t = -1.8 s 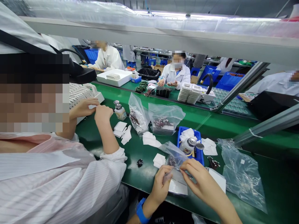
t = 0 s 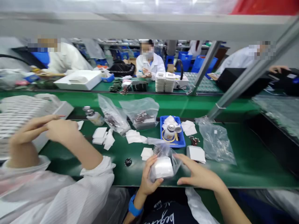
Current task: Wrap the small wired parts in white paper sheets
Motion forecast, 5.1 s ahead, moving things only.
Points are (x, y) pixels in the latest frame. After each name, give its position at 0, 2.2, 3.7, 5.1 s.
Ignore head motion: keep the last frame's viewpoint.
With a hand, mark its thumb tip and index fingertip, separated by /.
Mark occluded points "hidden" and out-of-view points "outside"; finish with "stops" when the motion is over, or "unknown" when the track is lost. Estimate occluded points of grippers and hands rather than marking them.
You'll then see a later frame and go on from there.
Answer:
clear plastic bag of white panels: (163, 164) (225, 130) stops
white rectangular panel: (197, 154) (195, 153) (164, 166) (155, 166)
left hand: (161, 180)/(156, 159) (162, 178)/(165, 177) (160, 170)/(163, 177) (154, 167)/(154, 175)
right hand: (177, 177)/(172, 155) (195, 154)/(196, 147) (168, 160)/(163, 154) (153, 158)/(150, 160)

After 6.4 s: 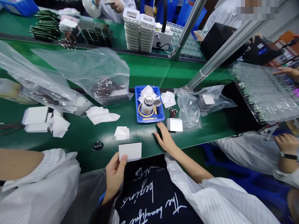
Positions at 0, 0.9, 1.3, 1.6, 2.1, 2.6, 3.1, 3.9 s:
white rectangular panel: (130, 152) (138, 152) (137, 148) (135, 150) (134, 148) (132, 149) (132, 150) (132, 152)
left hand: (127, 153)/(129, 154) (136, 151)/(137, 156) (135, 150)/(137, 154) (133, 150)/(135, 155) (132, 151)/(134, 155) (131, 151)/(134, 154) (131, 152)/(134, 155) (132, 153)/(133, 158)
right hand: (155, 134)/(154, 124) (133, 145)/(130, 144) (132, 143)/(129, 139) (132, 143)/(127, 143) (131, 142)/(128, 143) (132, 144)/(126, 144) (132, 143)/(127, 146) (132, 145)/(124, 146)

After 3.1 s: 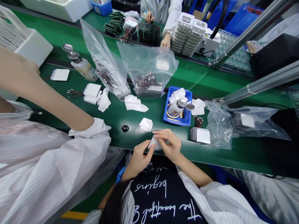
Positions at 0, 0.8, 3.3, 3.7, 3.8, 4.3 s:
right hand: (158, 137)/(154, 137) (158, 139)/(153, 136) (159, 137)/(156, 138) (159, 136)/(155, 137) (158, 135)/(155, 136) (151, 133)/(150, 132)

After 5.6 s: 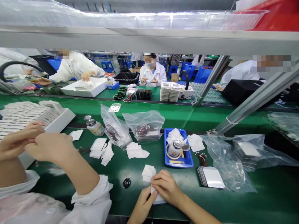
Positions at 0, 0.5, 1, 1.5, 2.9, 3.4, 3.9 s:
white rectangular panel: (158, 194) (155, 191) (155, 177) (155, 184) (156, 210) (164, 210) (164, 208)
left hand: (157, 189)/(160, 193) (156, 188)/(159, 193) (153, 183)/(157, 179) (152, 178)/(155, 187) (155, 198)/(151, 219) (166, 201)/(161, 214) (166, 201)/(162, 215)
right hand: (154, 185)/(150, 185) (154, 186)/(152, 187) (154, 186)/(150, 183) (163, 186)/(158, 183) unknown

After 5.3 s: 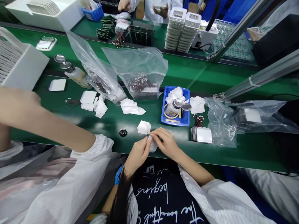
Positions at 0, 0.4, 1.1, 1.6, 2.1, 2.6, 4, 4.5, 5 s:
white rectangular panel: (152, 143) (150, 141) (148, 139) (147, 141) (146, 140) (144, 137) stops
left hand: (151, 140)/(151, 147) (150, 140)/(151, 146) (149, 140)/(151, 143) (146, 142)/(151, 139) (146, 141)/(150, 140) (144, 140)/(149, 140) (141, 138)/(147, 137) (138, 137)/(143, 140) (137, 137)/(143, 140)
right hand: (152, 135)/(149, 136) (152, 136)/(148, 136) (152, 135)/(148, 134) (148, 138)/(148, 140) (149, 137)/(147, 141) (147, 137)/(147, 138) (147, 132)/(146, 136) (156, 127)/(155, 129) (159, 125)/(159, 127)

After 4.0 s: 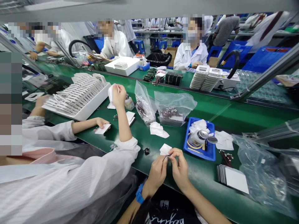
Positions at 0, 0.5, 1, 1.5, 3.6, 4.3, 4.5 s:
white rectangular panel: (166, 158) (167, 159) (166, 159) (165, 159) (144, 163) (136, 151) (135, 150)
thin black tape strip: (167, 156) (169, 153) (171, 153) (173, 152) hidden hidden hidden
left hand: (165, 160)/(170, 161) (163, 158)/(166, 163) (162, 157)/(165, 163) (160, 157)/(164, 162) (139, 164)/(146, 163) (132, 146)/(135, 148) (132, 144)/(135, 145)
right hand: (173, 156)/(171, 159) (181, 152)/(180, 155) (184, 151)/(183, 153) (187, 151)/(186, 153) (168, 152)/(166, 152) (162, 152)/(158, 150) (162, 151)/(159, 151)

